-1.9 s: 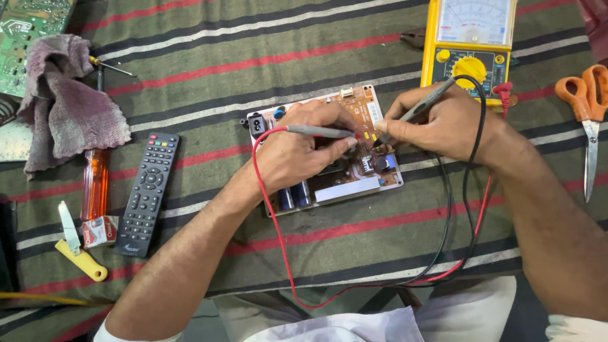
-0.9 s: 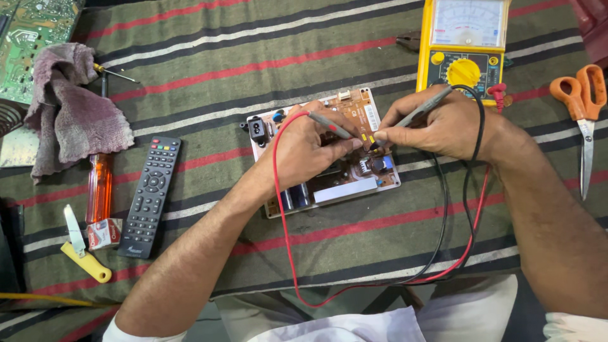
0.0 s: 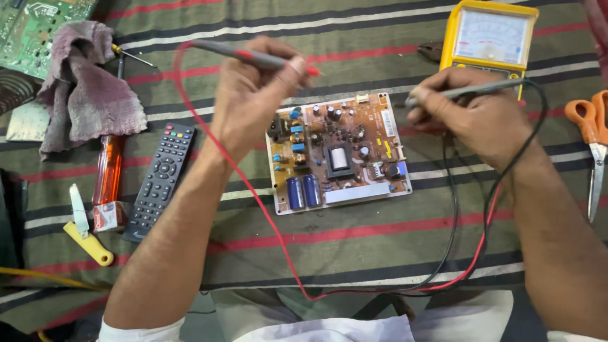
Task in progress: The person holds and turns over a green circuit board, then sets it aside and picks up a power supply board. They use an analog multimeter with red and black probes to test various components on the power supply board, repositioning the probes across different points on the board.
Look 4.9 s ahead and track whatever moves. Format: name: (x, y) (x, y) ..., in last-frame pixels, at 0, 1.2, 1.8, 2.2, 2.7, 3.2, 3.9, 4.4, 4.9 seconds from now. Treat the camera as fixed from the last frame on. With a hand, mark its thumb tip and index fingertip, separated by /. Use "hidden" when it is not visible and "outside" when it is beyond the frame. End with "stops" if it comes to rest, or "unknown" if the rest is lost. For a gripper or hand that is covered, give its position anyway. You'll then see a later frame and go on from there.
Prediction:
red-tipped multimeter probe: (257, 58) (240, 54) (244, 55) (248, 56) (249, 56) stops
black-tipped multimeter probe: (461, 92) (388, 146) (390, 147) (387, 144) (390, 144) (390, 143) (392, 144) (394, 144) (405, 127)
left hand: (302, 68)/(302, 67) (267, 49)/(270, 57) (272, 50)/(274, 59) (274, 53)/(278, 62) (277, 53)/(279, 62) (277, 54)/(280, 64) stops
right hand: (420, 98)/(415, 100) (374, 142)/(370, 123) (375, 138)/(372, 121) (372, 138)/(369, 121) (375, 137)/(373, 119) (376, 138)/(376, 118) (377, 137)/(377, 119) (380, 137)/(378, 118) (385, 121)/(384, 102)

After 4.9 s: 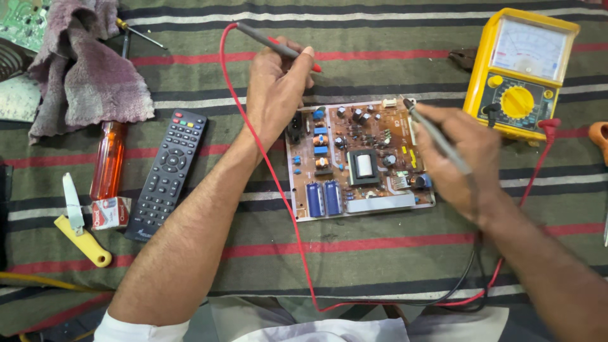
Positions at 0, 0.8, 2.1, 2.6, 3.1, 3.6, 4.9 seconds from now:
red-tipped multimeter probe: (279, 48) (283, 48) (277, 45) (283, 53) (294, 58) stops
black-tipped multimeter probe: (438, 138) (422, 148) (384, 196) (425, 143) (374, 92) (364, 99) (352, 103)
left hand: (308, 49)/(308, 61) (311, 52)/(309, 65) (303, 48)/(306, 74) (309, 74)/(298, 88) (315, 81)/(295, 88) stops
right hand: (416, 130)/(417, 109) (396, 140)/(396, 123) (360, 232)/(354, 180) (388, 144)/(374, 125) (326, 102)/(325, 120) (317, 109)/(325, 122) (316, 109)/(322, 121)

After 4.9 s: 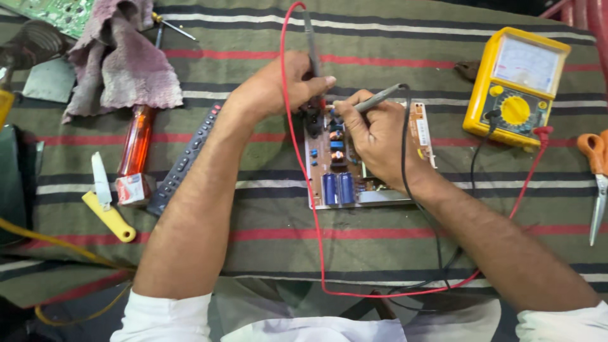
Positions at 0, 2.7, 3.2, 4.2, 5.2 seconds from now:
red-tipped multimeter probe: (314, 58) hidden hidden (487, 215) (487, 215)
black-tipped multimeter probe: (365, 105) hidden (449, 217) stops
black power cord: hidden (235, 250) (235, 250) (311, 300) hidden
left hand: (332, 82)/(312, 90) (296, 333)/(295, 325) outside/(363, 338) (318, 327)/(316, 327) (369, 312)/(366, 317)
right hand: (339, 103)/(342, 115) outside outside/(521, 339) (400, 291)/(401, 283) (414, 267)/(413, 257)

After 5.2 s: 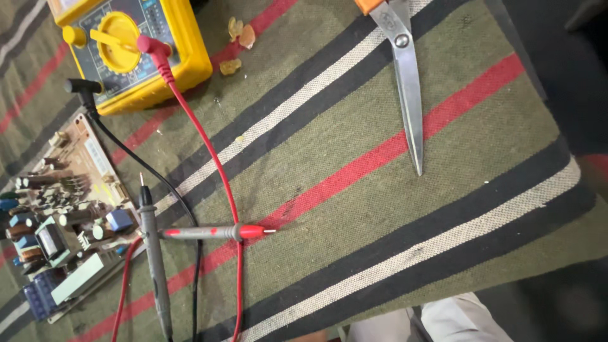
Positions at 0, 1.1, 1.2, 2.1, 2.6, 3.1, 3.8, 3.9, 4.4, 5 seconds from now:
black power cord: hidden hidden hidden hidden hidden (464, 274) outside outside outside outside
left hand: (348, 299)/(350, 305) (448, 221)/(443, 226) (462, 212)/(453, 216) (437, 208)/(428, 211) (443, 212)/(432, 213) (455, 253)/(444, 248) outside outside outside outside
right hand: (407, 209)/(403, 196) (440, 219)/(429, 205) (446, 222)/(435, 205) (429, 184)/(436, 172) (425, 186)/(426, 180) (470, 219)/(468, 217) outside outside outside outside

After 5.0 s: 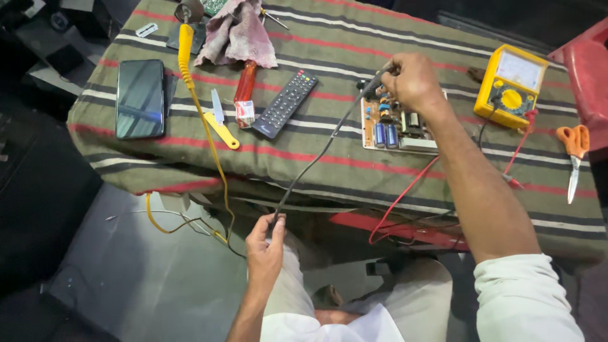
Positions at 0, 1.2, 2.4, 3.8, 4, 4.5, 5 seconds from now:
black power cord: (282, 202) (297, 211) (275, 220) (266, 238) (298, 236) (276, 237) (256, 235)
left hand: (282, 221)/(285, 218) (285, 229)/(281, 221) (274, 244)/(276, 233) (178, 334)/(176, 320) outside outside outside/(42, 318)
right hand: (384, 75)/(386, 76) (376, 79)/(379, 77) (358, 93)/(378, 74) (264, 318)/(255, 320) (296, 276)/(290, 281) (280, 276)/(299, 277) (239, 282)/(237, 281)

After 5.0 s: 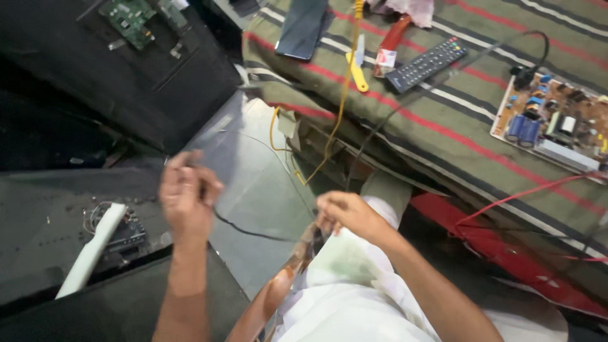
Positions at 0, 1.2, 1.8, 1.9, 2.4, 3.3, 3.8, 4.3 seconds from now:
black power cord: (352, 171) (361, 152) (361, 149) (360, 150) (361, 150) (351, 158) (350, 132) (426, 133)
left hand: (188, 170)/(197, 157) (301, 140)/(304, 136) (280, 112)/(283, 115) (279, 111)/(283, 115) (276, 112)/(286, 112) (283, 98)/(290, 104) (241, 120)/(247, 124) (478, 201)/(487, 197)
right hand: (322, 203)/(317, 206) (304, 146)/(298, 162) (301, 162)/(296, 169) (304, 165)/(298, 173) (313, 187)/(306, 194) (315, 198)/(309, 204) (499, 283)/(496, 292) outside

